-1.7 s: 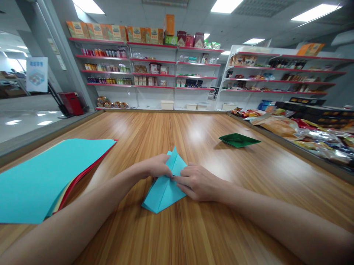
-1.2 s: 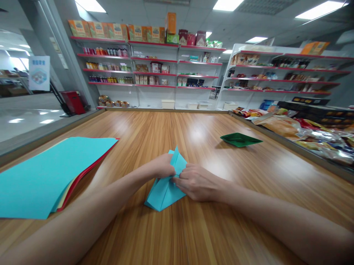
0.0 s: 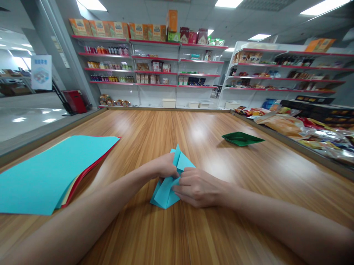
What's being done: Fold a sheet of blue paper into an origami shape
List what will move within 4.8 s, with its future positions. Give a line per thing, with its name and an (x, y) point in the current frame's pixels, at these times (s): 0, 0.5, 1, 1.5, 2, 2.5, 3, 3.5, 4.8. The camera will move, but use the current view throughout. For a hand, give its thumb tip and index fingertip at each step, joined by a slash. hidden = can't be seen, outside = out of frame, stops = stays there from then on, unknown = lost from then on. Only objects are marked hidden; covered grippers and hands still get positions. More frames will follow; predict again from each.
left hand: (178, 178)/(177, 173) (180, 181)/(179, 177) (182, 183)/(182, 173) (170, 183)/(177, 170) (172, 181)/(179, 173) (172, 174)/(178, 173) (170, 170)/(166, 170) (171, 167)/(167, 169) (177, 187)/(184, 170)
right hand: (178, 193)/(183, 195) (178, 198)/(181, 199) (178, 219)/(174, 217) (180, 181)/(175, 175) (181, 182)/(174, 176) (180, 181)/(174, 177) (179, 181)/(174, 176) (180, 181)/(174, 176) (190, 170)/(187, 169)

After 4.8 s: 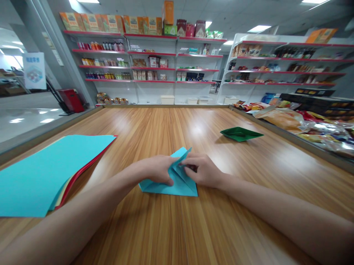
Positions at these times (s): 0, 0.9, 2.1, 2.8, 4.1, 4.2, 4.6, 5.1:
folded blue origami paper: (175, 177) (180, 176) (183, 178) (181, 174) (178, 193) (177, 193) (180, 172) (180, 166)
left hand: (172, 186)/(180, 167) (169, 184)/(172, 173) (173, 189)/(181, 174) (165, 184)/(178, 174) (177, 186)/(170, 183) (176, 183)/(168, 183) (168, 161)/(165, 168) (165, 150)/(159, 158)
right hand: (186, 167)/(182, 167) (188, 165)/(189, 166) (188, 203)/(186, 174) (189, 202)/(190, 177) (179, 177)/(183, 185) (178, 175)/(186, 185) (183, 157)/(189, 167) (184, 152)/(191, 162)

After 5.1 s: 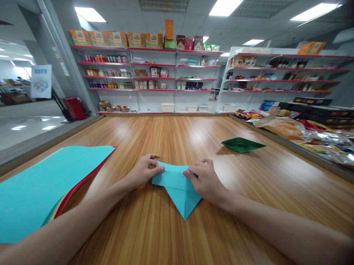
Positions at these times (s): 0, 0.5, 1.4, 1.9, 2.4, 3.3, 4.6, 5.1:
folded blue origami paper: (180, 186) (178, 186) (179, 188) (179, 188) (180, 200) (164, 173) (166, 163) (166, 165)
left hand: (165, 168)/(159, 176) (161, 163)/(157, 172) (160, 165)/(156, 173) (160, 166)/(156, 176) (178, 183)/(176, 190) (158, 162)/(157, 170) (148, 149)/(147, 151) (142, 147)/(142, 154)
right hand: (184, 170)/(191, 181) (185, 172)/(192, 182) (185, 172)/(191, 183) (185, 173)/(192, 183) (180, 179)/(185, 190) (185, 170)/(191, 179) (186, 166)/(193, 172) (186, 166)/(193, 173)

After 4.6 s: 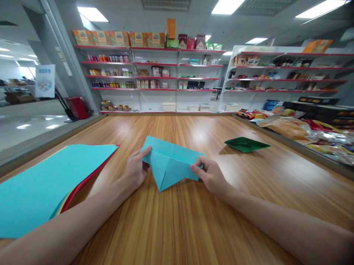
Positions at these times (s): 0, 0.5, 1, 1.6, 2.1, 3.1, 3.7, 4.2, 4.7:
folded blue origami paper: (170, 162) (170, 164) (171, 154) (170, 160) (178, 162) (183, 192) stops
left hand: (152, 148)/(151, 150) (146, 146)/(146, 153) (158, 150)/(162, 154) (167, 162)/(165, 152) unknown
right hand: (191, 165)/(197, 171) (191, 165)/(197, 172) (194, 160)/(196, 165) (192, 163)/(188, 159) (191, 165)/(197, 151) (186, 188)/(186, 188) (186, 186)/(183, 185) (185, 184)/(184, 184) (181, 177)/(182, 176)

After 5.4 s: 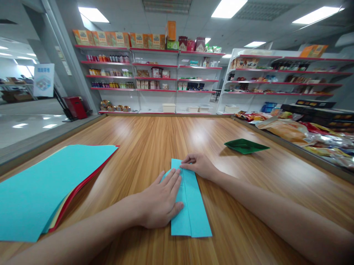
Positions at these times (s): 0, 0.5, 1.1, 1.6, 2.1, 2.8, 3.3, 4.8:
right hand: (181, 166)/(182, 164) (181, 158)/(182, 158) (187, 182)/(188, 168) (187, 188)/(184, 167) (189, 200)/(183, 167) (191, 211)/(183, 164) (194, 217)/(183, 166) (194, 231)/(178, 172)

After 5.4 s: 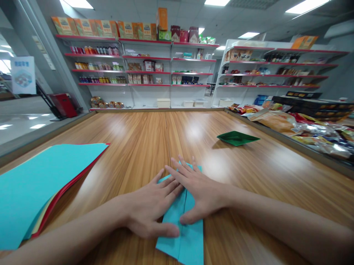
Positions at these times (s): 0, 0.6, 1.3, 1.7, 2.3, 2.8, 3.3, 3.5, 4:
right hand: (185, 225)/(168, 167) (185, 198)/(175, 158) (186, 193)/(176, 158) (187, 194)/(176, 159) (187, 191)/(179, 156) (189, 184)/(183, 152) stops

